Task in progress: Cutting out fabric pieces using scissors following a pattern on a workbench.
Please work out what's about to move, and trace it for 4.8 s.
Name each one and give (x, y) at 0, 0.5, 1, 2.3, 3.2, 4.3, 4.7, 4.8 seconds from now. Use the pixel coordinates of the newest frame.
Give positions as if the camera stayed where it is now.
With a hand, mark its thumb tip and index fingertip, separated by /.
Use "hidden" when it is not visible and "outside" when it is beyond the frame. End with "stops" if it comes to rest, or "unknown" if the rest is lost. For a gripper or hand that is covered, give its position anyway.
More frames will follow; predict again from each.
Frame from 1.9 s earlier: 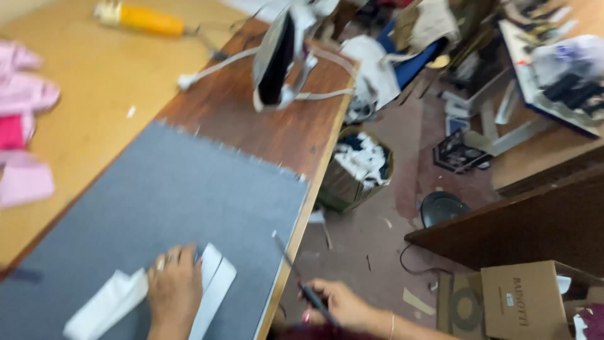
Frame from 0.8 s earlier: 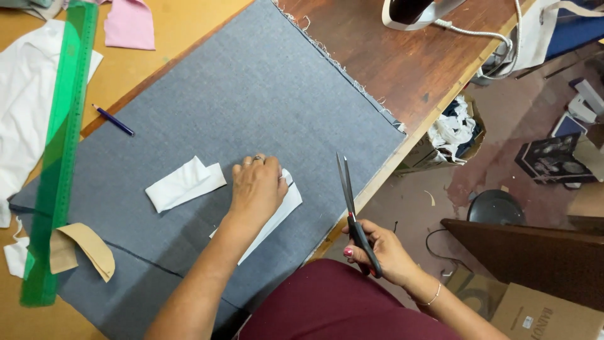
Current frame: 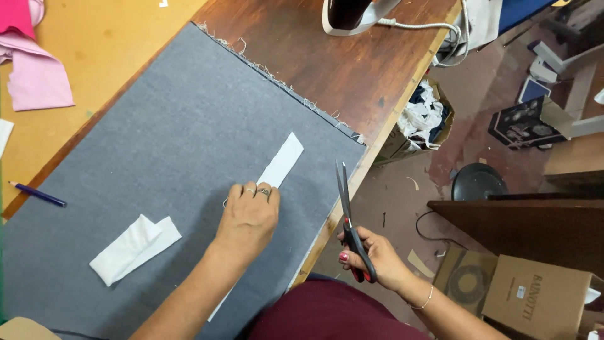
black-handled scissors: (348, 225) (345, 229) (342, 239) (340, 222) (348, 198) (358, 193) (349, 206) (347, 205)
white fabric strip: (276, 170) (298, 203) (303, 217) stops
left hand: (264, 204)/(268, 192) (297, 239)/(303, 210) (301, 217)/(300, 191) stops
right hand: (338, 255)/(338, 239) (341, 260)/(342, 247) (342, 269)/(346, 262) (338, 250)/(359, 245) (357, 227)/(366, 215) (363, 221)/(371, 210) (352, 237)/(365, 225) (348, 236)/(362, 225)

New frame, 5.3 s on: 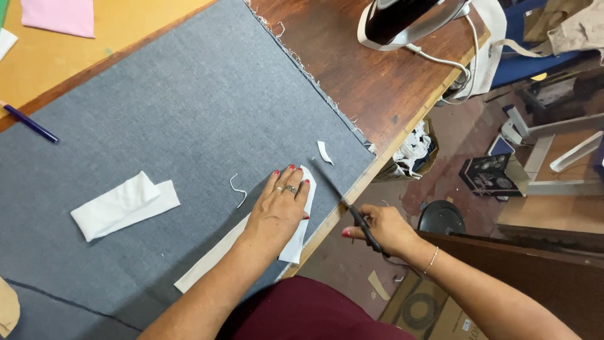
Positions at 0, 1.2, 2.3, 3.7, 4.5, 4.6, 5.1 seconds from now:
black-handled scissors: (350, 208) (324, 243) (359, 218) (339, 266) (347, 281) (347, 279) (346, 262)
white fabric strip: (304, 215) (303, 206) (300, 199) (223, 139) stops
white fabric strip: (215, 252) (215, 252) (215, 252) (223, 253) (273, 242) (283, 250) (282, 205)
left hand: (304, 212)/(305, 183) (290, 198)/(299, 214) (304, 228)/(302, 228) (215, 310)/(214, 299) (274, 261)/(271, 261) (290, 262)/(298, 247) (287, 215)/(289, 202)
right hand: (346, 230)/(358, 225) (312, 263)/(328, 272) (350, 243)/(360, 247) (338, 302)/(343, 294) (340, 317)/(344, 309) (341, 315)/(345, 307) (337, 297)/(346, 293)

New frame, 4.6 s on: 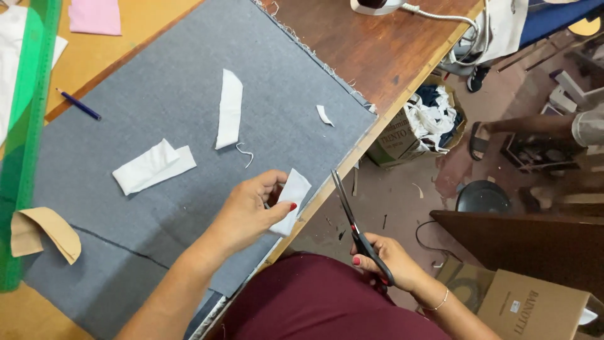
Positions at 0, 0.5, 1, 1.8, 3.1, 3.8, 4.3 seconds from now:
black-handled scissors: (354, 229) (354, 215) (328, 201) (324, 196) (333, 195) (334, 187) (335, 187)
white fabric strip: (289, 201) (290, 169) (291, 172) (299, 176) stops
left hand: (290, 203)/(297, 190) (293, 173)/(292, 159) (291, 156)/(289, 162) (303, 165)/(302, 164) (303, 166)/(300, 165) (305, 168)/(299, 166) (299, 168)/(297, 167)
right hand: (348, 259)/(355, 256) (345, 245)/(356, 245) (316, 221)/(327, 229) (311, 214)/(321, 221) (321, 221)/(337, 224) (324, 210)/(341, 212) (327, 213)/(342, 214)

